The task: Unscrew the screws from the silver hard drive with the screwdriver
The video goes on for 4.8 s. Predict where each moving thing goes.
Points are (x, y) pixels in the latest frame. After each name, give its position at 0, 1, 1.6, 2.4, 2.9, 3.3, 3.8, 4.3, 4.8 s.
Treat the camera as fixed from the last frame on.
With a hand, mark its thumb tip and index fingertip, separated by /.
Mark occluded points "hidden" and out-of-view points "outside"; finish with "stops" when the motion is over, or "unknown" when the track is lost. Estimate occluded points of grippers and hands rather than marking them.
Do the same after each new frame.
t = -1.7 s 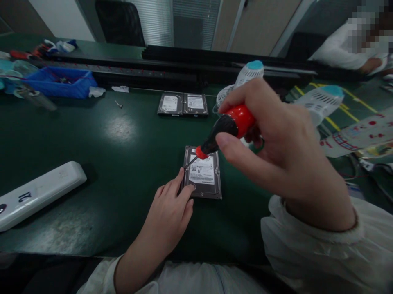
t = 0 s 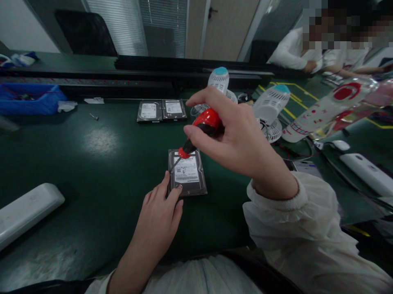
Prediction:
right hand: (186, 127)/(188, 110) (188, 130)/(191, 115) (192, 138)/(188, 114) (189, 132)/(189, 117) (196, 133)/(186, 109) (191, 132)/(185, 109) (189, 132)/(187, 115) (191, 136)/(186, 115) (186, 138)/(190, 118)

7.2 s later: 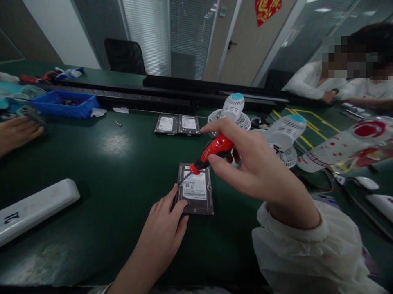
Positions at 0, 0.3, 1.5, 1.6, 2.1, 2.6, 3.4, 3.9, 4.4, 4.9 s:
right hand: (208, 155)/(201, 135) (206, 153)/(202, 136) (207, 148)/(204, 133) (210, 151)/(204, 128) (211, 151)/(207, 135) (210, 147)/(207, 136) (209, 148)/(208, 133) (213, 153)/(208, 123) (201, 152)/(197, 131) (204, 143)/(203, 134)

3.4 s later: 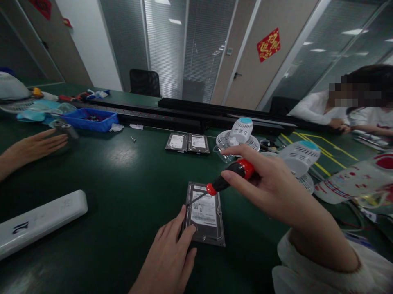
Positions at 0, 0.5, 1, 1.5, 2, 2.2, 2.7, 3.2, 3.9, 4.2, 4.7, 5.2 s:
right hand: (224, 172)/(221, 156) (227, 178)/(222, 148) (216, 176)/(212, 155) (220, 168)/(217, 157) (225, 175)/(214, 150) (220, 171)/(214, 152) (221, 173)/(215, 153) (226, 178)/(216, 146) (219, 176)/(216, 155) (217, 176)/(215, 157) (220, 177)/(218, 148) (219, 176)/(220, 152)

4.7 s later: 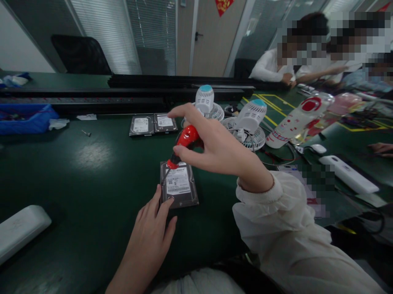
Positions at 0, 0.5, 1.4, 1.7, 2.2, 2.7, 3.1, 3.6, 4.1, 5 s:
right hand: (174, 147)/(168, 119) (172, 146)/(168, 122) (170, 143)/(173, 129) (170, 143)/(173, 126) (174, 142)/(174, 123) (178, 148)/(171, 124) (173, 144)/(174, 133) (179, 147)/(168, 128) (178, 148)/(167, 129) (166, 147)/(171, 135)

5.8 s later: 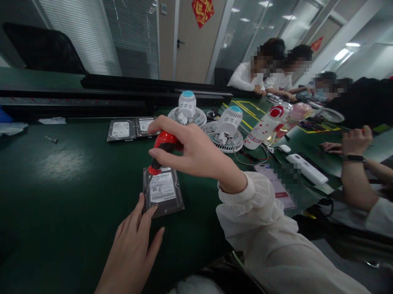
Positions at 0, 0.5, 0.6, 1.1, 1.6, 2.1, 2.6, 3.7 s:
red and black screwdriver: (160, 153) (158, 153) (157, 153) (158, 151) (160, 154) (160, 153) (161, 152) (177, 164)
right hand: (150, 152)/(148, 137) (155, 150)/(144, 132) (159, 151)/(142, 130) (150, 153)/(138, 128) (146, 148)/(146, 134) (159, 149)/(146, 131) (154, 153)/(142, 125) (174, 167)/(179, 153)

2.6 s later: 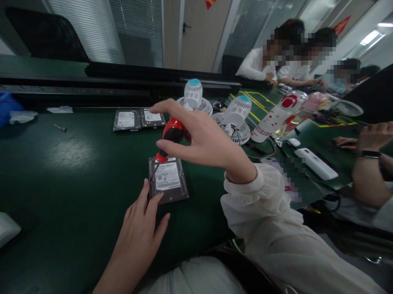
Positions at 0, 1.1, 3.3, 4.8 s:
red and black screwdriver: (168, 140) (184, 149) (219, 192) (219, 192)
left hand: (164, 211)/(161, 195) (164, 211)/(161, 196) (129, 191)/(132, 181) (176, 164)/(176, 166)
right hand: (161, 140)/(149, 112) (182, 153)/(187, 139) (203, 151)/(205, 145) (179, 163)/(179, 166)

